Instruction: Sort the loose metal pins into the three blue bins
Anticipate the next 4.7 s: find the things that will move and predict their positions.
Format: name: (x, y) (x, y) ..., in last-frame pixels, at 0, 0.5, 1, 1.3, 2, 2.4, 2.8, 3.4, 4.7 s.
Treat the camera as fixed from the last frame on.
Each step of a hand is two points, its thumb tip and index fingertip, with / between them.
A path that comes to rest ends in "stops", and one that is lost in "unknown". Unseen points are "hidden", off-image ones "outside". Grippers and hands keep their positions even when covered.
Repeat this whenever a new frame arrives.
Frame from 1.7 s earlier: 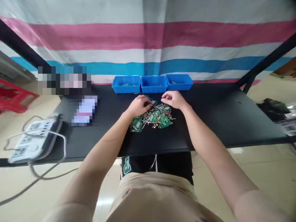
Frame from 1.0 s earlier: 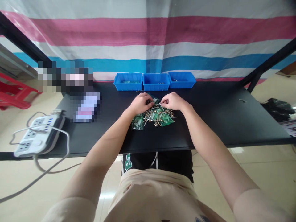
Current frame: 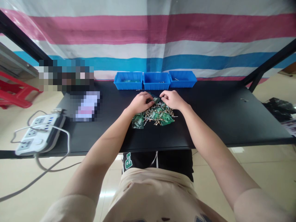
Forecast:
left hand: (154, 102)/(153, 101) (156, 99)/(156, 99) (154, 96)/(153, 98) (151, 93)/(151, 93) (152, 94)/(151, 95) (152, 96)/(151, 92) (152, 99)/(152, 96) (153, 101)/(153, 101) (153, 100)/(158, 97)
right hand: (162, 99)/(160, 99) (156, 100)/(155, 98) (155, 99)/(154, 97) (157, 101)/(152, 91) (156, 104)/(149, 92) (159, 94)/(164, 77) (159, 94)/(162, 83) (159, 106)/(160, 106) (153, 103)/(157, 96)

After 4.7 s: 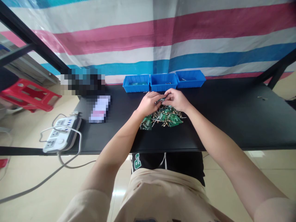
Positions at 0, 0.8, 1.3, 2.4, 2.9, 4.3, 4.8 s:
long silver pin: (163, 99) (162, 97) (168, 92) hidden hidden hidden hidden
left hand: (160, 101)/(166, 98) (160, 98)/(160, 98) (159, 99)/(160, 99) (160, 101)/(160, 101) (160, 102)/(160, 101) (160, 105)/(162, 104) (161, 105)/(161, 105)
right hand: (161, 104)/(165, 97) (164, 97)/(164, 98) (172, 93)/(171, 95) (196, 82)/(195, 83) (177, 93)/(176, 95) (167, 104)/(163, 103) (163, 107)/(163, 106)

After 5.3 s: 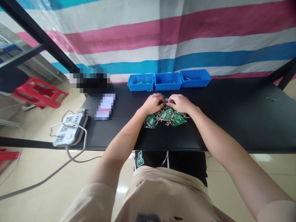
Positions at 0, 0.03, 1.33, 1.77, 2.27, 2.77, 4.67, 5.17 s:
left hand: (164, 103)/(164, 104) (164, 103)/(164, 104) (164, 98)/(163, 98) (164, 98)/(162, 98) (164, 98)/(162, 94) (165, 100)/(164, 97) unknown
right hand: (167, 104)/(169, 105) (167, 103)/(169, 105) (164, 104)/(161, 96) (164, 105)/(160, 95) (168, 98)/(167, 86) (171, 95)/(176, 81) unknown

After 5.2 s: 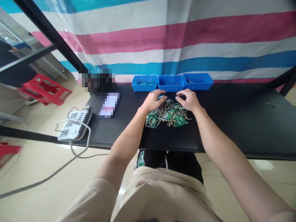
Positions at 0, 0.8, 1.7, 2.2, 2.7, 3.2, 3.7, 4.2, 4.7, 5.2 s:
left hand: (166, 97)/(166, 93) (166, 97)/(168, 98) (169, 97)/(172, 95) (169, 96)/(173, 95) (168, 94)/(170, 94) (162, 92)/(164, 90) (159, 97)/(164, 95) (159, 98)/(162, 99) (161, 97)/(163, 98) (165, 93)/(166, 94)
right hand: (176, 97)/(175, 96) (167, 101)/(171, 101) (169, 94)/(172, 93) (167, 95)/(172, 96) (169, 96)/(168, 93) (175, 92)/(177, 81) (174, 93)/(176, 82) (181, 90)/(179, 84) (176, 92)/(174, 92) (169, 96)/(168, 98)

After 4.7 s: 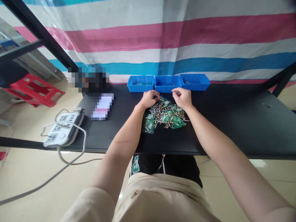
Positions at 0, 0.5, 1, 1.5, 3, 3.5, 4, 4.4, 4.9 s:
long silver pin: hidden (164, 95) (166, 95) (185, 81) hidden hidden hidden hidden hidden
left hand: (158, 98)/(160, 99) (162, 93)/(163, 94) (164, 93)/(164, 88) (160, 90)/(158, 94) (158, 96)/(162, 96) (159, 96)/(162, 95) (163, 96)/(164, 96) (168, 98)/(165, 98) (164, 95)/(163, 96)
right hand: (174, 92)/(171, 92) (166, 97)/(165, 99) (168, 97)/(168, 99) (184, 84)/(183, 89) (166, 101)/(162, 99) (163, 103)/(161, 103) (166, 95)/(165, 93) (165, 93)/(163, 93) (166, 92)/(165, 87)

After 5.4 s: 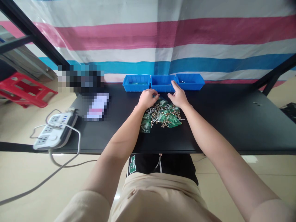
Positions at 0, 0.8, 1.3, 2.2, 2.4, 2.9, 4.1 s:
small green plastic bag of parts: (160, 101) (160, 101) (158, 99) (161, 96) (162, 94) (159, 88) (144, 82)
left hand: (158, 95)/(158, 96) (151, 94)/(156, 92) (155, 97)/(155, 95) (160, 98)/(160, 96) (161, 98)/(160, 96) (156, 89)/(155, 90) (148, 89)/(143, 78)
right hand: (167, 94)/(169, 79) (169, 93)/(165, 91) (161, 102)/(161, 98) (161, 99)/(164, 95) (162, 97)/(164, 91) (163, 95)/(163, 91) (161, 98)/(161, 95)

